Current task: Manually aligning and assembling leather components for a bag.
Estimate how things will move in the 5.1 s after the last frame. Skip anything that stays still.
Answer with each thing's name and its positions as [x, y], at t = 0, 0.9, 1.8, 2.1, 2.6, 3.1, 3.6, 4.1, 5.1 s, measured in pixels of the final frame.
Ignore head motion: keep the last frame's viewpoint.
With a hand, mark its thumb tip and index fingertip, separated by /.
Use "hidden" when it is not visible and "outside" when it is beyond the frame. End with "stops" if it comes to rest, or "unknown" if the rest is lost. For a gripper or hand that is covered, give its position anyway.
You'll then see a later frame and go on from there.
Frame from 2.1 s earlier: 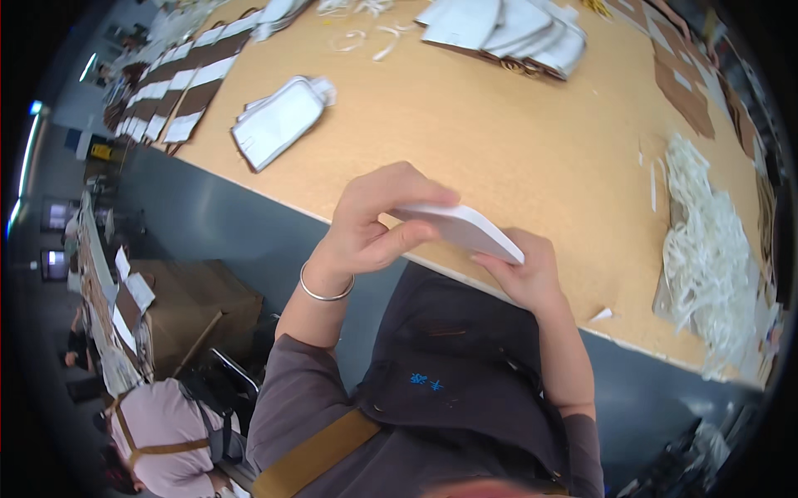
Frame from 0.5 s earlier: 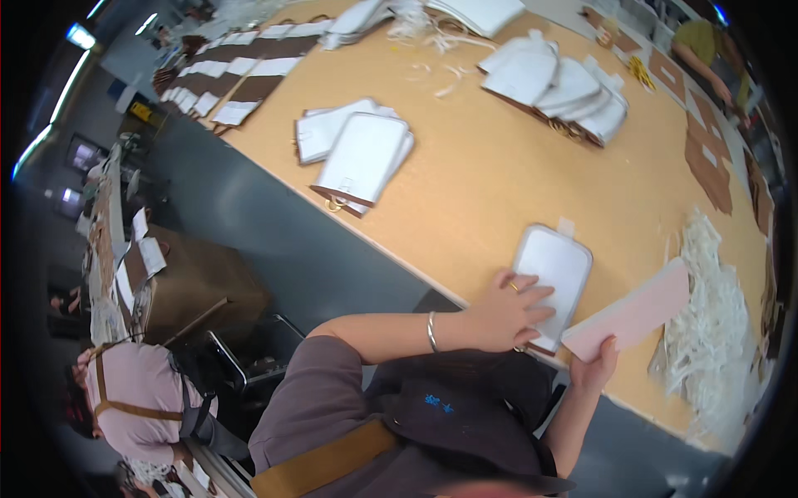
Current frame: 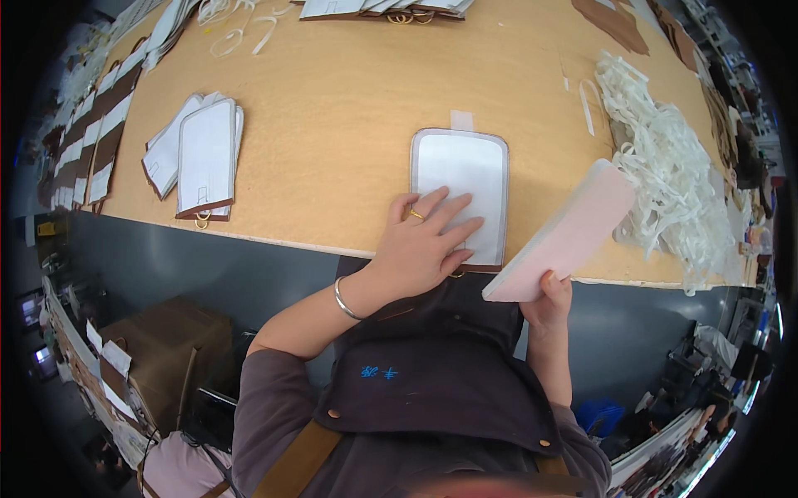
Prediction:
pink card template: [564, 233] [457, 225] [458, 206] [458, 208] [461, 207] [463, 200] [462, 201] [463, 201] [473, 193]
left hand: [464, 250]/[479, 222] [419, 254]/[406, 214] [431, 230]/[417, 196] [430, 231]/[416, 197] [435, 224]/[417, 196] [437, 217]/[417, 193] [436, 217]/[416, 192] [435, 214]/[418, 186] [479, 256]/[482, 212]
right hand: [550, 274]/[547, 238] [496, 253]/[508, 222] [497, 219]/[502, 204] [496, 220]/[502, 206] [497, 212]/[505, 204] [499, 202]/[506, 195] [497, 203]/[505, 197] [497, 205]/[507, 199] [488, 147]/[487, 124]

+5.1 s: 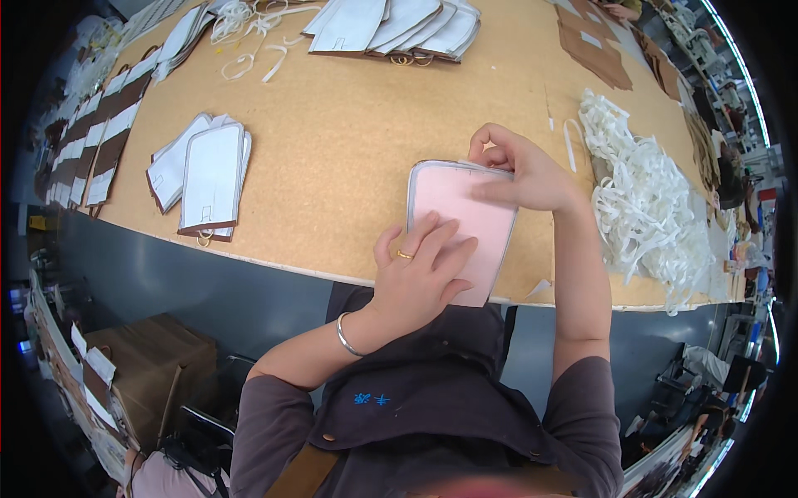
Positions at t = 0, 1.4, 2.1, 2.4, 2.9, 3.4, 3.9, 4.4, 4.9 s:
pink card template: [461, 227] [479, 189] [462, 163] [458, 164] [449, 156] [481, 166] [505, 161] [504, 166] [465, 201]
brown leather panel with white backing and gold ring: [460, 222] [477, 185] [461, 161] [457, 161] [449, 153] [480, 163] [505, 158] [504, 163] [466, 197]
left hand: [466, 284]/[470, 243] [452, 242]/[453, 216] [435, 224]/[439, 210] [431, 227]/[433, 213] [430, 224]/[430, 209] [444, 229]/[446, 211] [457, 211]/[447, 197] [436, 204]/[422, 173] [452, 208]/[453, 184]
right hand: [476, 184]/[476, 163] [504, 232]/[508, 193] [483, 227]/[489, 199] [482, 228]/[487, 200] [476, 218]/[486, 191] [515, 224]/[538, 176] [495, 205]/[510, 181] [500, 205]/[514, 181] [474, 230]/[485, 199]

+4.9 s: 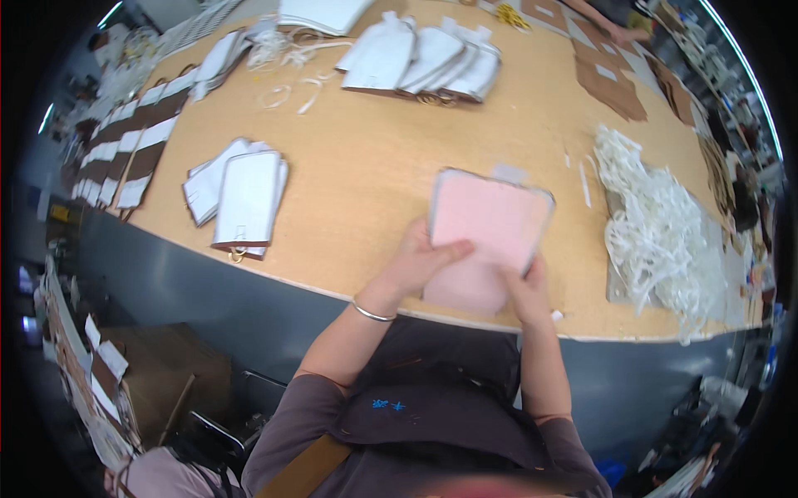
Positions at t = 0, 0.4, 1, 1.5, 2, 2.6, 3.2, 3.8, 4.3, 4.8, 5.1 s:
pink card template: [483, 237] [493, 270] [486, 282] [499, 286] [494, 280] [505, 284] [489, 309] [482, 315] [485, 312] [514, 292] [533, 278]
brown leather panel with white backing and gold ring: [484, 233] [495, 265] [489, 274] [500, 279] [499, 271] [511, 277] [496, 297] [489, 301] [499, 299] [510, 256] [525, 281]
left hand: [470, 243]/[472, 220] [483, 274]/[479, 228] [494, 257]/[483, 221] [500, 254]/[492, 218] [477, 253]/[473, 229] [479, 268]/[479, 247] [465, 289]/[471, 274] [457, 301]/[469, 290] [461, 301]/[487, 285] [502, 297]/[521, 275] [515, 304]/[518, 263]
right hand: [490, 264]/[502, 234] [508, 268]/[521, 230] [513, 258]/[527, 232] [532, 257]/[545, 233] [528, 262]/[544, 247] [527, 272]/[545, 253] [522, 291]/[537, 267] [514, 299]/[529, 277] [511, 299]/[528, 278] [551, 274]/[563, 237] [551, 292]/[545, 273]

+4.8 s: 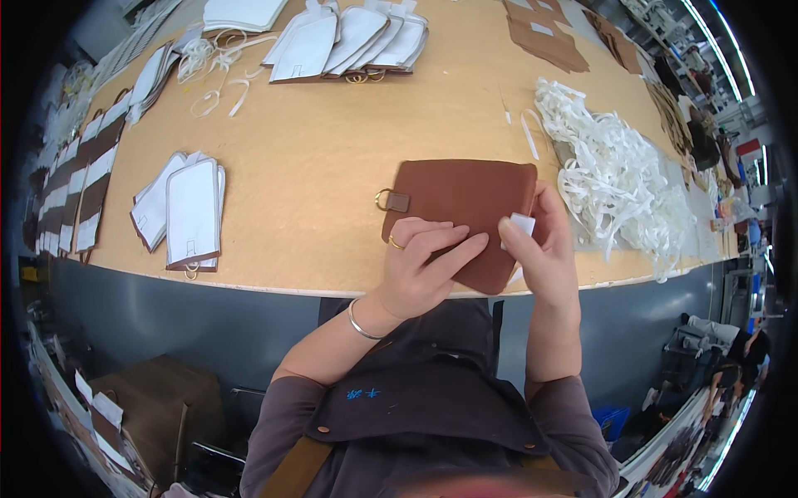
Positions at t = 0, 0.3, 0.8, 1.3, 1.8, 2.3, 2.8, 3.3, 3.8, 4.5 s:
pink card template: [472, 254] [488, 236] hidden hidden hidden hidden hidden hidden hidden [416, 236]
brown leather panel with white backing and gold ring: [461, 218] [480, 240] [472, 256] [463, 236] [450, 230] [449, 227] [447, 229] [447, 226] [440, 227] [417, 237]
left hand: [460, 262]/[476, 235] [474, 266]/[469, 223] [455, 269]/[461, 251] [444, 235]/[453, 224] [438, 226]/[448, 211] [435, 216]/[442, 204] [432, 219]/[437, 210] [429, 210]/[433, 204] [427, 199]/[422, 201] [385, 208]/[392, 191]
right hand: [508, 230]/[514, 189] [510, 248]/[500, 229] [497, 251]/[499, 247] [484, 218]/[486, 221] [472, 208]/[473, 213] [466, 201]/[470, 207] [463, 204]/[467, 210] [457, 197]/[462, 205] [448, 194]/[455, 204] [421, 327]/[421, 311]

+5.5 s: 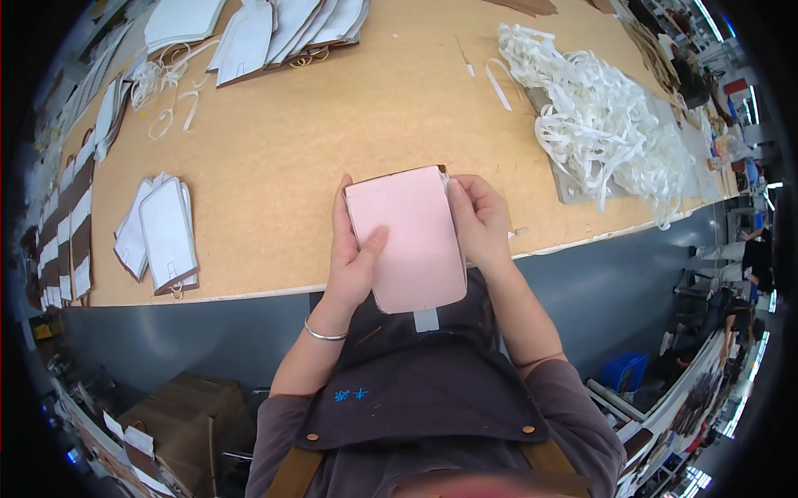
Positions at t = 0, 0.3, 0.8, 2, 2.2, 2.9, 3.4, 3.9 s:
pink card template: [407, 242] [417, 243] [431, 251] [513, 182] stops
brown leather panel with white backing and gold ring: [408, 239] [416, 241] [422, 253] [388, 250] [399, 259] [407, 260] stops
left hand: [383, 226]/[347, 178] [397, 238]/[367, 181] [381, 221]/[387, 211] [399, 210]/[404, 181] [398, 236]/[403, 208] [401, 248]/[418, 231] [402, 245]/[422, 225] [396, 243]/[422, 212]
right hand: [447, 185]/[441, 178] [459, 186]/[456, 178] [442, 207]/[448, 199] [449, 242]/[448, 229] [442, 236]/[440, 223] [439, 220]/[432, 194] [441, 221]/[433, 195] [453, 232]/[448, 220]

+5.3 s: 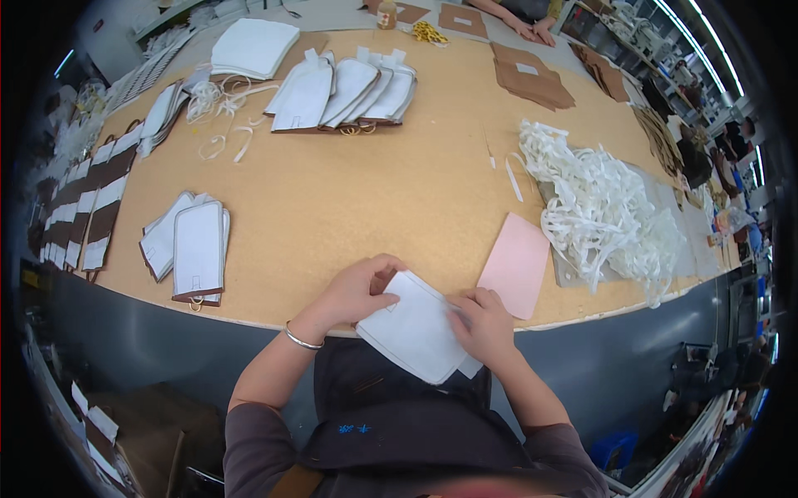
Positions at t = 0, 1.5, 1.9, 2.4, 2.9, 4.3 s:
brown leather panel with white backing and gold ring: [415, 326] [317, 91] stops
white tape strip: hidden hidden hidden [590, 252] [548, 287] [506, 305]
left hand: [394, 294]/[397, 267] [564, 243]/[579, 224] [588, 267]/[584, 257] [575, 258]/[567, 260] [520, 299]/[506, 295] [489, 286]/[483, 281]
right hand: [460, 311]/[455, 298] [538, 295]/[546, 286] [606, 300]/[616, 296] [610, 267]/[629, 241] [612, 244]/[630, 221] [497, 303]/[504, 281]

